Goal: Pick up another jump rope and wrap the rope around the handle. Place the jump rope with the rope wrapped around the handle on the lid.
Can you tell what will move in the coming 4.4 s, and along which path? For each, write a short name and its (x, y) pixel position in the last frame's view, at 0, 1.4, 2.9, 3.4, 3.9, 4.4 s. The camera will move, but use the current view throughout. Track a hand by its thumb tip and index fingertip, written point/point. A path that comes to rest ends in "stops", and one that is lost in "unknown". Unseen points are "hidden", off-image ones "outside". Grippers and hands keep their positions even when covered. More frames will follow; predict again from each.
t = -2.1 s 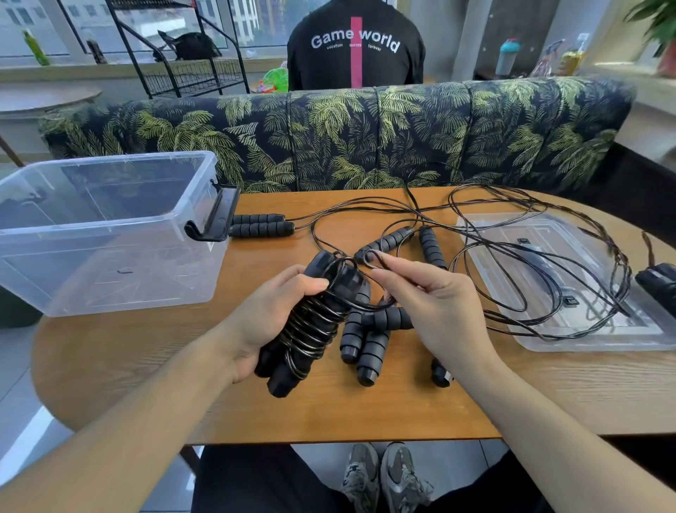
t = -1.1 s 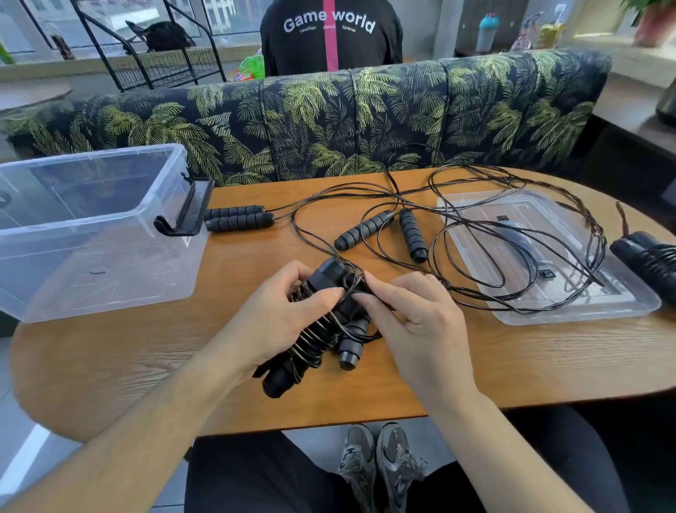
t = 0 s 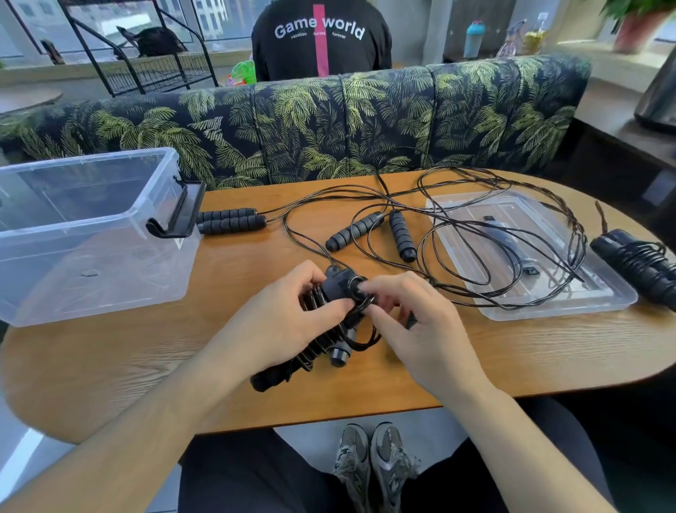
black jump rope with coiled cord: (314, 326) (332, 268) (647, 262) (631, 282) (596, 275) (620, 268)
black jump rope with foam handles: (345, 296) (345, 296) (345, 296) (432, 303) (492, 308) (492, 303)
left hand: (352, 299)/(335, 296) (358, 284)/(332, 242) (626, 272)/(616, 239) (581, 290)/(558, 266) (518, 226)/(507, 226) (515, 248)/(509, 244)
right hand: (368, 309)/(358, 286) (377, 268)/(377, 266) (653, 251)/(642, 235) (638, 268)/(653, 252) (598, 268)/(620, 246) (568, 251)/(567, 248)

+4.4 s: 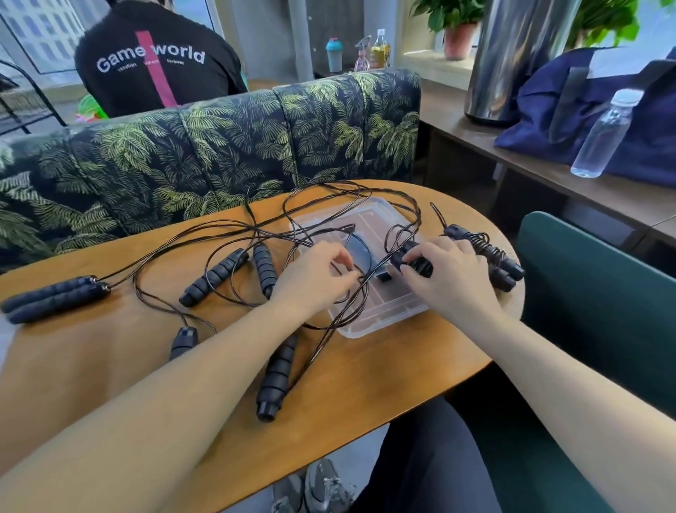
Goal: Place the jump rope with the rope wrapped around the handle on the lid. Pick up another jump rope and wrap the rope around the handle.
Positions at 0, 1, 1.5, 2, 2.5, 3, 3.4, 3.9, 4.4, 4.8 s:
black jump rope with coiled cord: (449, 267) (430, 272) stops
black jump rope with foam handles: (278, 372) (260, 360) (257, 367) (189, 373) (89, 386) (37, 411) (94, 393) (119, 347) (87, 367) (149, 348)
left hand: (358, 269)/(353, 264) (262, 306)/(254, 319) (270, 321)/(264, 329) (212, 337)/(208, 330) (89, 417)/(75, 342) (4, 432)/outside (58, 375)/(85, 349) (87, 313)/(99, 333) (69, 336)/(66, 342) (139, 357)/(152, 315)
right hand: (402, 262)/(404, 257) (289, 353)/(278, 311) (274, 356)/(269, 324) (254, 340)/(250, 302) (183, 334)/(166, 273) (183, 312)/(190, 316) (107, 317)/(135, 320) (118, 331)/(74, 267) (231, 310)/(231, 305) (158, 308)/(150, 295)

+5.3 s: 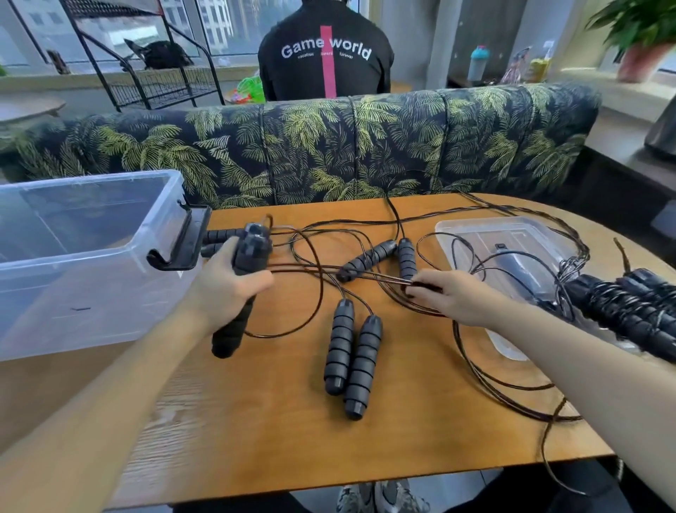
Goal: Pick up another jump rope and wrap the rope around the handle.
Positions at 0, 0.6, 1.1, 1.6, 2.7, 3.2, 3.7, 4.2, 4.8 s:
black jump rope with foam handles: (242, 288) (359, 302) (330, 308) (259, 312) (235, 312) (315, 321) (274, 314) (302, 304) (303, 362)
left hand: (278, 276)/(259, 267) (367, 334)/(363, 289) (340, 336)/(333, 304) (284, 336)/(278, 276) (267, 329)/(246, 305) (352, 341)/(341, 311) (321, 328)/(310, 283) (342, 297)/(331, 276) (375, 353)/(354, 322)
right hand: (407, 293)/(407, 295) (379, 299)/(367, 268) (363, 303)/(359, 300) (367, 279)/(363, 288) (381, 282)/(388, 285) (363, 295)/(375, 291) (408, 272)/(390, 269) (430, 272)/(430, 223) (368, 285)/(353, 286)

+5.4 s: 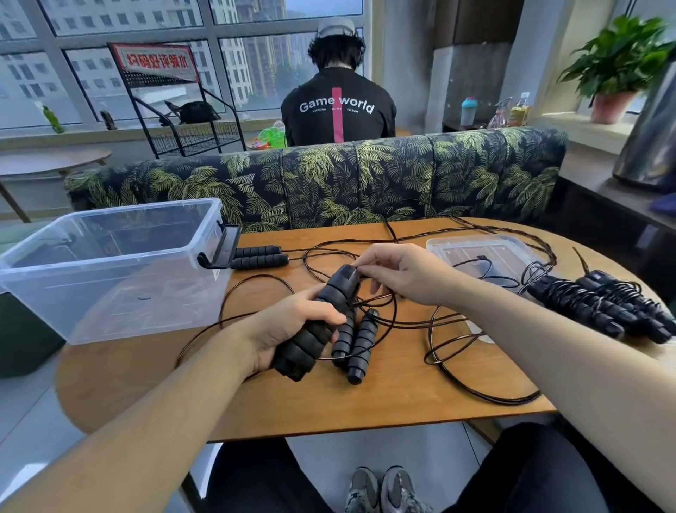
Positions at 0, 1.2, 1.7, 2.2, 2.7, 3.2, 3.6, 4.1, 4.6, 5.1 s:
black jump rope with foam handles: (317, 323) (308, 288) (290, 257) (282, 265) (277, 264) (286, 265) (292, 268) (296, 285) (299, 320) (268, 338)
left hand: (346, 322)/(349, 305) (311, 291)/(322, 284) (298, 250)/(302, 247) (309, 260)/(308, 266) (299, 273)/(305, 271) (297, 274)/(310, 284) (294, 285)/(316, 292) (285, 305)/(320, 310) (281, 344)/(297, 331) (255, 361)/(260, 344)
right hand: (362, 268)/(354, 272) (354, 255)/(373, 269) (342, 238)/(332, 244) (307, 293)/(294, 281) (317, 303)/(311, 305) (333, 300)/(352, 315) (332, 305)/(351, 320) (320, 300)/(323, 295) (319, 296)/(329, 300) (248, 302)/(266, 303)

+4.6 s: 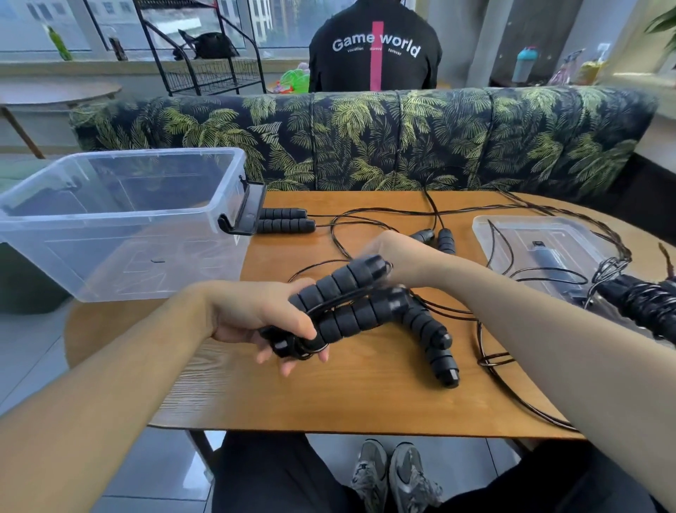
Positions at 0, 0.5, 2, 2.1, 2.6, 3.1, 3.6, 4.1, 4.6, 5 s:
black jump rope with foam handles: (336, 308) (298, 325) (290, 316) (288, 316) (294, 327) (315, 350) (313, 357) (267, 337) (279, 315) (268, 311)
left hand: (318, 339)/(333, 321) (283, 350)/(287, 327) (268, 315)/(292, 318) (268, 319)/(292, 317) (269, 329)/(287, 311) (298, 347)/(288, 334) (307, 369)/(299, 321) (288, 316)/(273, 316) (265, 310)/(278, 317) (250, 315)/(281, 322)
right hand: (358, 278)/(372, 287) (278, 283)/(299, 284) (298, 353)/(305, 364) (298, 357)/(331, 369) (315, 341)/(309, 336) (341, 326)/(354, 327) (284, 324)/(301, 318) (271, 314)/(260, 316) (293, 327)/(300, 328) (301, 331)/(314, 342)

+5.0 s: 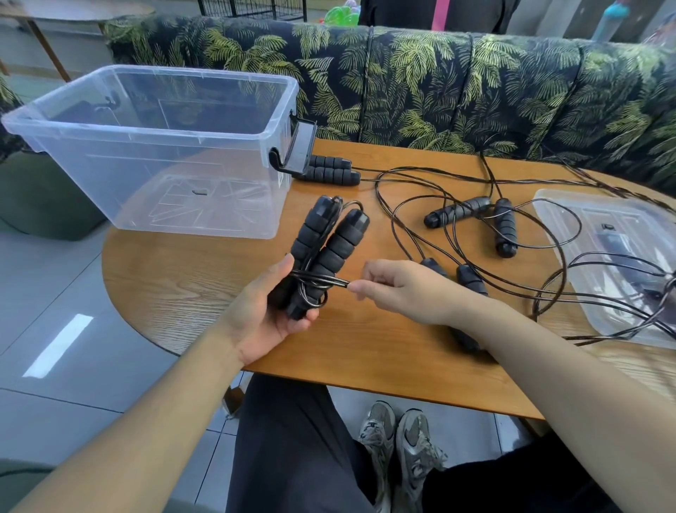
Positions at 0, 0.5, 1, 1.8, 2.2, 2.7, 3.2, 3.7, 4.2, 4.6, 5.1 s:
black jump rope with foam handles: (319, 258) (315, 257) (340, 316) (330, 254) (336, 273) (316, 265) (329, 272) (337, 298) (343, 302) (326, 275) (338, 277)
left hand: (303, 259)/(330, 272) (295, 255)/(329, 254) (331, 316)/(346, 280) (328, 259)/(326, 242) (327, 278)/(336, 264) (305, 261)/(315, 254) (312, 264)/(336, 265) (330, 289)/(332, 291) (352, 294)/(358, 282) (330, 257)/(339, 244) (342, 262)/(361, 270)
right hand: (352, 283)/(363, 297) (344, 278)/(381, 294) (345, 278)/(377, 270) (337, 249)/(322, 242) (348, 284)/(365, 291) (359, 283)/(353, 297) (368, 278)/(374, 293) (359, 269)/(358, 271) (338, 266)/(345, 269) (339, 244)/(323, 250) (351, 273)/(382, 278)

